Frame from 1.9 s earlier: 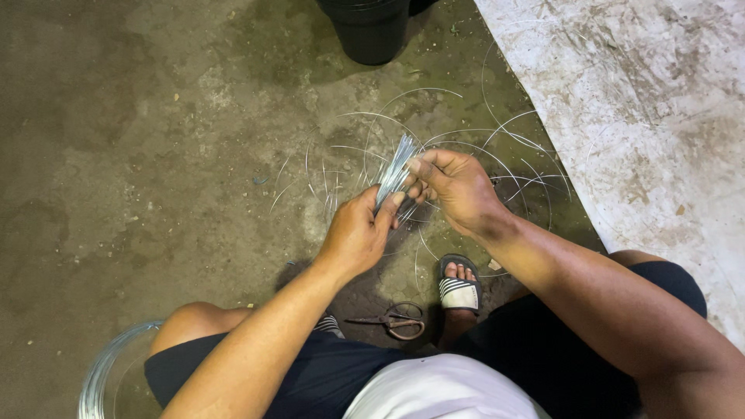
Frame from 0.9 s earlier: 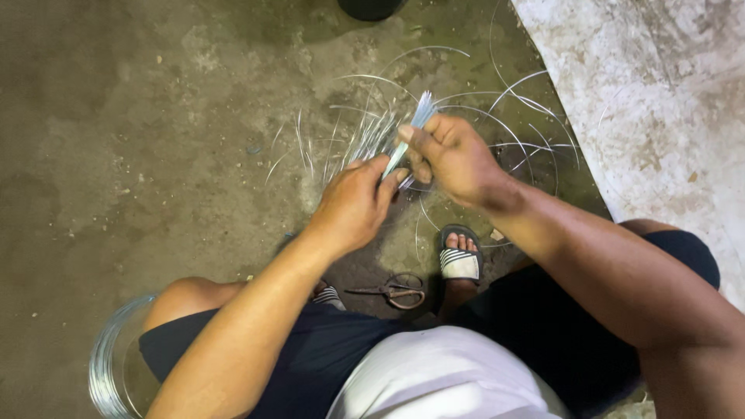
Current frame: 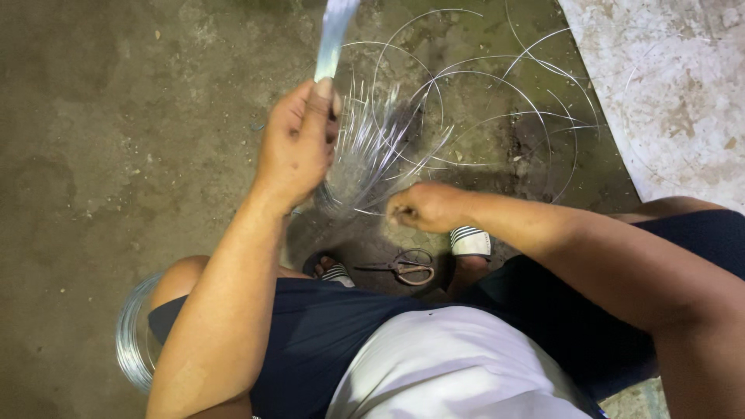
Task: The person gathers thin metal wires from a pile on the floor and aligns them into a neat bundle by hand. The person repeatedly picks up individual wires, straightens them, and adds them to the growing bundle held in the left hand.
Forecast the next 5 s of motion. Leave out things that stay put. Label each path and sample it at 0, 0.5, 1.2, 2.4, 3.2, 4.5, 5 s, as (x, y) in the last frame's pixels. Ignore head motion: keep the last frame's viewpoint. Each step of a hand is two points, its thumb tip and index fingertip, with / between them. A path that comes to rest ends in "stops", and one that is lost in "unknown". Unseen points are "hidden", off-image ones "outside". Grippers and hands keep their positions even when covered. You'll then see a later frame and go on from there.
bundle of thin silver wires: (327, 64) (213, 185) (241, 73) (369, 102) (256, 61) (223, 185) (243, 169)
left hand: (322, 87)/(333, 118) (96, 69)/(132, 104) (251, 97)/(264, 116) (370, 128)/(381, 147) (261, 89)/(284, 116) (120, 87)/(155, 122) (152, 73)/(179, 107)
right hand: (396, 224)/(389, 217) (467, 185)/(472, 186) (429, 145)/(420, 154) (382, 170)/(388, 182) (468, 92)/(468, 90) (405, 199)/(396, 189) (404, 191)/(396, 180)

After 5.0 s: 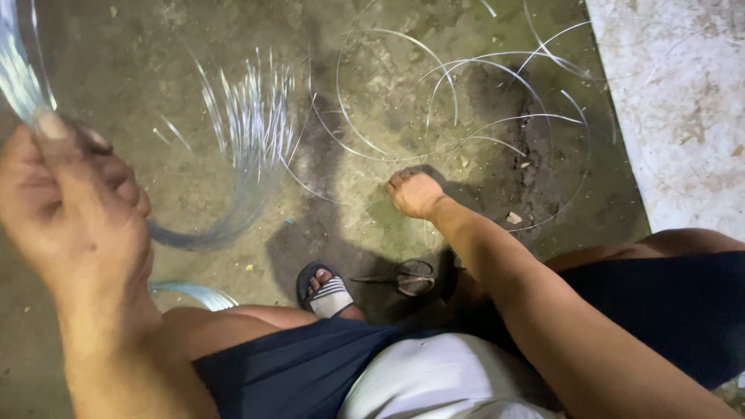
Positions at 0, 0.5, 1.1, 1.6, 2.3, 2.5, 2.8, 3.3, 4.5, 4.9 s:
bundle of thin silver wires: (198, 237) (202, 207) (196, 194) (46, 92) (70, 109) (74, 105) (93, 119) (178, 126) (285, 158) (272, 140)
few curved wire strands: (483, 58) (483, 58) (500, 45) (454, 20) outside outside outside (519, 74) (485, 1) (328, 97)
left hand: (46, 128)/(99, 165) (58, 108)/(106, 145) (73, 103)/(113, 135) (72, 128)/(118, 153) (93, 145)/(139, 169) (99, 147)/(147, 167) (130, 135)/(160, 172) (224, 126)/(242, 114) (320, 189)/(328, 203) (321, 167)/(332, 160)
right hand: (399, 195)/(391, 182) (447, 86)/(459, 53) (452, 68)/(452, 55) (470, 27)/(471, 31) outside outside outside/(614, 14) (549, 92)/(538, 102) outside (541, 66)/(516, 82)

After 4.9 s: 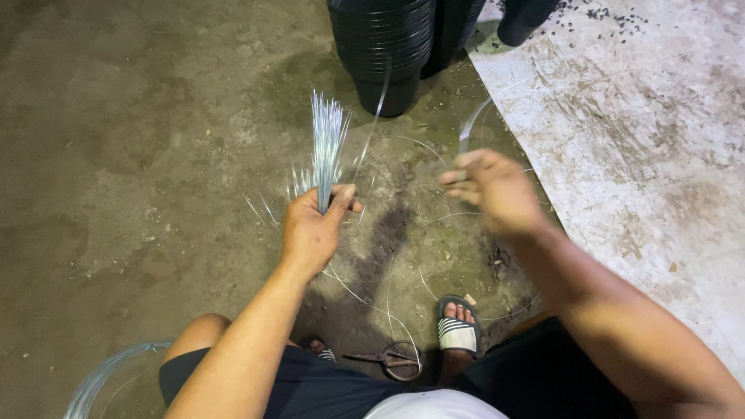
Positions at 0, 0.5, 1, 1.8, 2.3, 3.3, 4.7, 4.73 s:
bundle of thin silver wires: (325, 175) (378, 205) (355, 196) (357, 197) (376, 204) (377, 204) (406, 205) (406, 205)
few curved wire strands: (367, 145) (418, 171) (407, 192) hidden hidden hidden hidden hidden
left hand: (351, 192)/(355, 194) (392, 224)/(393, 229) (380, 205)/(385, 200) (383, 212)/(389, 208) (396, 226)/(400, 225) (395, 228)/(400, 230) (399, 227)/(403, 242) (398, 226)/(402, 244)
right hand: (474, 158)/(462, 166) (414, 188)/(405, 191) (405, 217)/(399, 218) (388, 256)/(385, 240) (434, 168)/(431, 156) (415, 205)/(406, 207) (412, 176)/(407, 194) (412, 175)/(407, 193)

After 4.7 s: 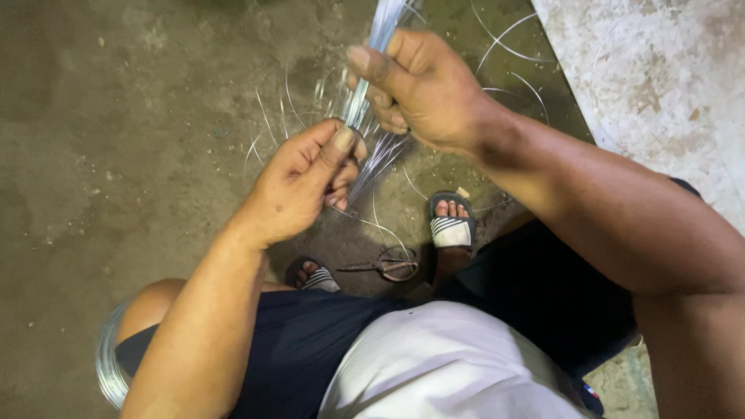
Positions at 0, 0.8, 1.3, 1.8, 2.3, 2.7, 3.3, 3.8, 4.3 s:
bundle of thin silver wires: (357, 105) (173, 207) (156, 208) (151, 214) (150, 214) (155, 221) (201, 107) (204, 95) (237, 102)
small bunch of curved wire strands: hidden (332, 206) (332, 206) (325, 193) (328, 203) (317, 153) (227, 84) (211, 53) (278, 61)
left hand: (351, 137)/(364, 159) (54, 143)/(109, 169) (40, 154)/(81, 199) (32, 164)/(76, 200) (10, 140)/(60, 171) (26, 104)/(71, 129) (217, 97)/(239, 80) (243, 93)/(258, 74) (287, 110)/(299, 101)
right hand: (357, 57)/(358, 86) (432, 118)/(443, 119) (377, 193)/(375, 177) (346, 207)/(350, 189) (348, 211)/(349, 201) (347, 149)/(339, 153) (312, 189)/(297, 185) (359, 216)/(343, 211) (376, 177)/(363, 151)

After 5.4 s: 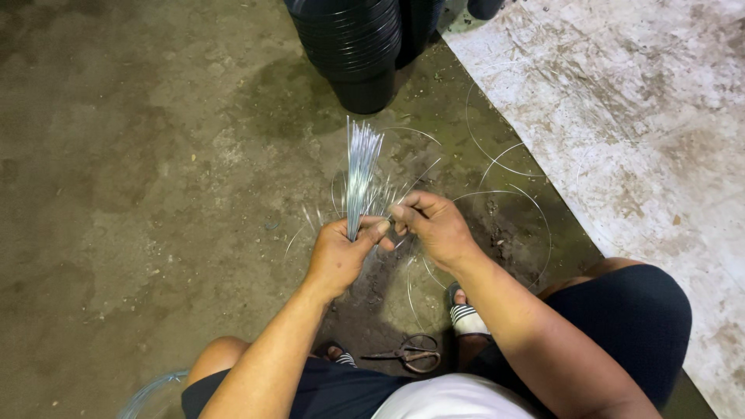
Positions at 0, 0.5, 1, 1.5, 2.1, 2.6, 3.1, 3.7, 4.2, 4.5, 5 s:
bundle of thin silver wires: (355, 207) (356, 207) (352, 209) (358, 210) (376, 214) (383, 212) (362, 187) (249, 256) (241, 255) (215, 186) (224, 180)
curved silver wire strand: hidden hidden hidden hidden hidden hidden hidden (344, 221) (339, 208) (328, 205) (321, 197)
left hand: (384, 227)/(389, 224) (386, 227)/(389, 225) (383, 226)/(388, 224) (384, 227)/(386, 232) (382, 231)/(383, 244) (378, 236)/(374, 240) (351, 213)/(353, 233) (180, 201)/(202, 228) (189, 199)/(207, 221) (217, 197)/(228, 218) (225, 193)/(235, 212)
right hand: (397, 206)/(395, 209) (412, 189)/(417, 168) (393, 212)/(390, 198) (404, 198)/(400, 202) (400, 202)/(390, 198) (391, 186)/(386, 205) (370, 150)/(364, 170) (427, 245)/(426, 247) (374, 258)/(379, 253) stops

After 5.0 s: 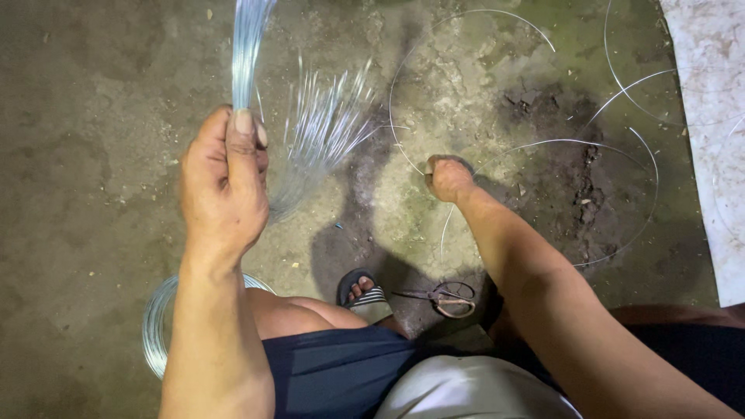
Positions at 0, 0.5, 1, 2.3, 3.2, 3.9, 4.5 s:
bundle of thin silver wires: (242, 93) (293, 107) (395, 149) (373, 131) (357, 139) (358, 138) (290, 115)
curved silver wire strand: (396, 137) hidden (689, 300) hidden hidden hidden hidden
looped thin wire strands: (547, 141) hidden hidden (540, 135) (491, 152) (493, 158) (502, 112)
left hand: (245, 119)/(262, 148) (287, 145)/(298, 166) (383, 180)/(380, 205) (369, 151)/(367, 181) (354, 162)/(354, 190) (355, 158)/(355, 186) (293, 138)/(315, 161)
right hand: (429, 177)/(433, 170) (452, 198)/(457, 188) (516, 92)/(516, 89) (468, 220)/(471, 213) (456, 222)/(452, 217) (455, 217)/(456, 213) (527, 121)/(522, 119)

